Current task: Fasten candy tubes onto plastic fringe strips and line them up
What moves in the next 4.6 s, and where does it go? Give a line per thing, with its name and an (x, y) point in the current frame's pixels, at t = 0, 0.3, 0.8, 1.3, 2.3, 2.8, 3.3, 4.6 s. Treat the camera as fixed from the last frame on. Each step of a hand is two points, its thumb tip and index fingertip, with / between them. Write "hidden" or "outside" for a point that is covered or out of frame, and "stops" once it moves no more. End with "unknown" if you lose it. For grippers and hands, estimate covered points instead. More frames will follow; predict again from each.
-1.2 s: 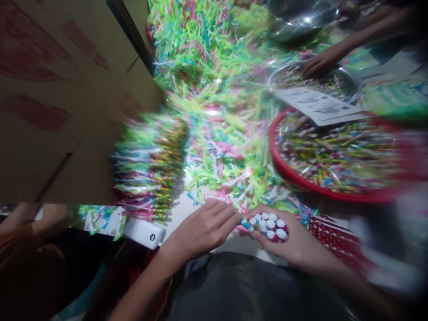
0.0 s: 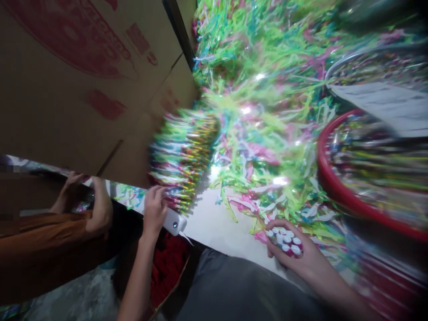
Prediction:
bunch of white-capped candy tubes: (286, 241) (290, 239) (301, 237) (336, 253) (321, 257) (330, 263) (332, 267) (314, 265)
green plastic toy strip: (231, 205) (231, 205) (252, 215) (291, 235) (290, 234) (283, 226) (286, 230) (280, 228)
left hand: (162, 198)/(169, 188) (216, 208)/(221, 200) (238, 220)/(244, 214) (269, 233)/(280, 228) (272, 232)/(282, 228) (276, 236)/(284, 230) (278, 239)/(285, 234) (272, 238)/(278, 232)
right hand: (265, 238)/(267, 230) (266, 236)/(268, 226) (276, 234)/(278, 226) (299, 237)/(300, 233) (302, 248)/(300, 230) (302, 243)/(300, 231) (307, 246)/(306, 232) (300, 248)/(293, 231)

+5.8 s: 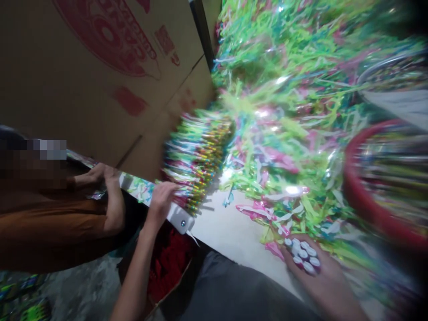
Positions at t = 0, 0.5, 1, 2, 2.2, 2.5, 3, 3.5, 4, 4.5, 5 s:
bunch of white-capped candy tubes: (304, 254) (292, 255) (301, 253) outside outside outside (405, 308) (351, 296) (295, 253) (299, 251) (305, 258)
blue plastic toy strip: (229, 197) (229, 197) (232, 196) (302, 230) (315, 244) (320, 248) (314, 245) (299, 239) (214, 195) (179, 176) (179, 175)
left hand: (177, 191)/(181, 188) (186, 194)/(192, 188) (229, 204)/(233, 195) (295, 232)/(303, 218) (303, 245)/(321, 241) (309, 255)/(330, 255) (307, 274)/(321, 260) (292, 263)/(309, 259) (218, 201)/(226, 201) (181, 176)/(185, 177) (180, 178)/(185, 176)
right hand: (282, 245)/(286, 245) (273, 247)/(274, 240) (280, 246)/(280, 237) (343, 257)/(341, 248) (354, 263)/(354, 254) (347, 266)/(347, 257) (335, 267)/(335, 254) (321, 281)/(316, 256) (280, 251)/(276, 239) (275, 245)/(274, 246) unknown

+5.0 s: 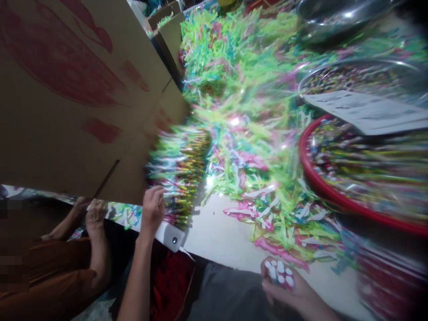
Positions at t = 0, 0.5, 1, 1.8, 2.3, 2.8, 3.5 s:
bunch of white-capped candy tubes: (282, 246) (287, 252) (293, 238) (318, 242) (336, 257) (334, 282) (291, 239)
pink plastic toy strip: (239, 212) (245, 210) (233, 202) (247, 201) (231, 222) (230, 229) (156, 166)
left hand: (164, 196)/(169, 192) (237, 220)/(239, 206) (232, 210)/(233, 212) (251, 197)/(242, 186) (281, 240)/(266, 231) (281, 242)/(265, 241) (162, 164)/(163, 168)

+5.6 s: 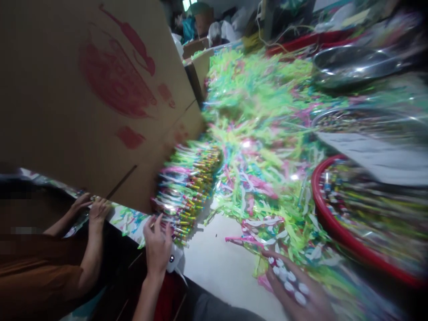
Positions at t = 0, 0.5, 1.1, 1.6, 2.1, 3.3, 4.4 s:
bunch of white-capped candy tubes: (289, 279) (307, 285) (340, 292) outside outside (283, 275) (314, 281)
pink plastic toy strip: (244, 242) (260, 243) (267, 260) (302, 246) (282, 254) (211, 232) hidden
left hand: (172, 223)/(167, 213) (252, 246)/(256, 240) (254, 218)/(274, 228) (265, 222)/(276, 224) (307, 276)/(301, 268) (220, 229)/(222, 232) (241, 242)/(245, 237)
right hand: (268, 268)/(264, 254) (285, 270)/(281, 263) (305, 271)/(297, 255) (318, 283)/(314, 272) (324, 286)/(326, 272) (259, 265)/(261, 253) (286, 262)/(280, 253)

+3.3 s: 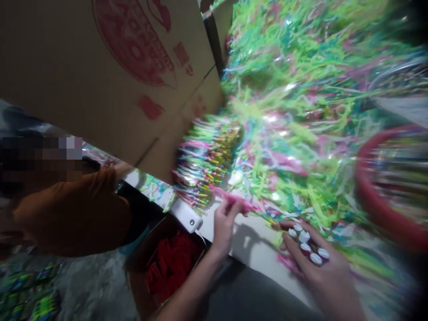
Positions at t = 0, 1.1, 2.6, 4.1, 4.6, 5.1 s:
bunch of white-capped candy tubes: (308, 245) (345, 254) (319, 294) (333, 246) (386, 275) (373, 278)
green plastic toy strip: hidden hidden (267, 250) (251, 219) (304, 228) (306, 230)
left hand: (240, 200)/(241, 203) (259, 215)/(263, 211) (273, 259)/(274, 252) (262, 217)/(264, 224) (311, 248)/(316, 240) (307, 243)/(317, 238)
right hand: (281, 233)/(283, 225) (314, 234)/(305, 226) (320, 307)/(308, 269) (302, 232)/(302, 217) (335, 250)/(332, 242) (339, 261)/(334, 243)

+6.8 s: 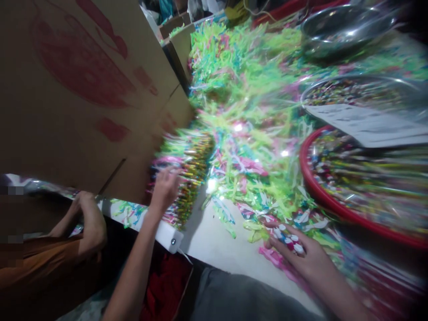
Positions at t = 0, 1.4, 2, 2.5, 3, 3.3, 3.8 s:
bunch of white-capped candy tubes: (288, 240) (286, 237) (291, 237) (279, 237) (305, 232) (329, 232) (341, 247)
blue plastic toy strip: (223, 210) (223, 210) (237, 220) (263, 207) (285, 206) (268, 206) (274, 218)
left hand: (181, 180)/(185, 172) (207, 196)/(213, 188) (228, 220)/(233, 220) (247, 192)/(254, 190) (280, 215)/(284, 207) (267, 205)/(264, 198) (281, 227)/(268, 222)
right hand: (270, 234)/(271, 225) (269, 231)/(266, 225) (273, 229)/(276, 216) (262, 229)/(261, 218) (280, 224)/(281, 222) (294, 221)/(298, 215) (300, 228)/(298, 225)

